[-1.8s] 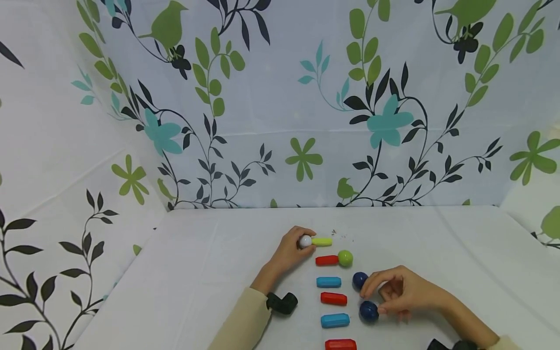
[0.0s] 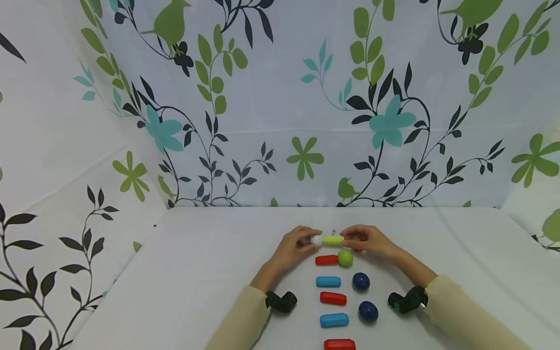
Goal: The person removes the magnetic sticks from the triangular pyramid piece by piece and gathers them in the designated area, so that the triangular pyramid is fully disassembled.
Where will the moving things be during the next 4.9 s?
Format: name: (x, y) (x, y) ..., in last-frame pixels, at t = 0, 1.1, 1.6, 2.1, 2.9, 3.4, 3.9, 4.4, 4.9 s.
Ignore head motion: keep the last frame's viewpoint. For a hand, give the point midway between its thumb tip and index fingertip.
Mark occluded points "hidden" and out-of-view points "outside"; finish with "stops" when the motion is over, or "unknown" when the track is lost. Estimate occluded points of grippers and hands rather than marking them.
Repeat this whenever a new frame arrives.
white ball: (317, 240) (316, 239) (315, 237) (313, 232) (327, 233) (343, 233) (349, 240) stops
left hand: (316, 240) (315, 238) (313, 236) (311, 231) (321, 234) (319, 239) (325, 257) stops
right hand: (338, 238) (332, 240) (331, 242) (328, 239) (325, 232) (338, 232) (344, 240) (346, 240) (350, 246)

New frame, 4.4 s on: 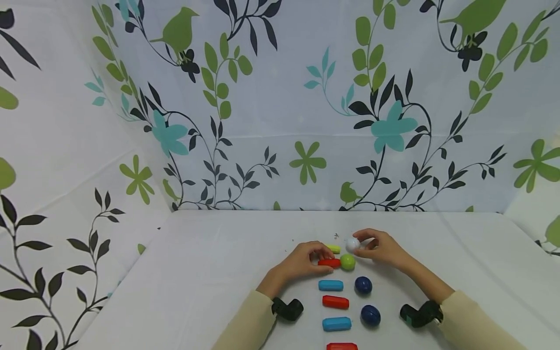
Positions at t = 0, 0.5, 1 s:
right hand: (349, 244) (352, 250) (344, 260)

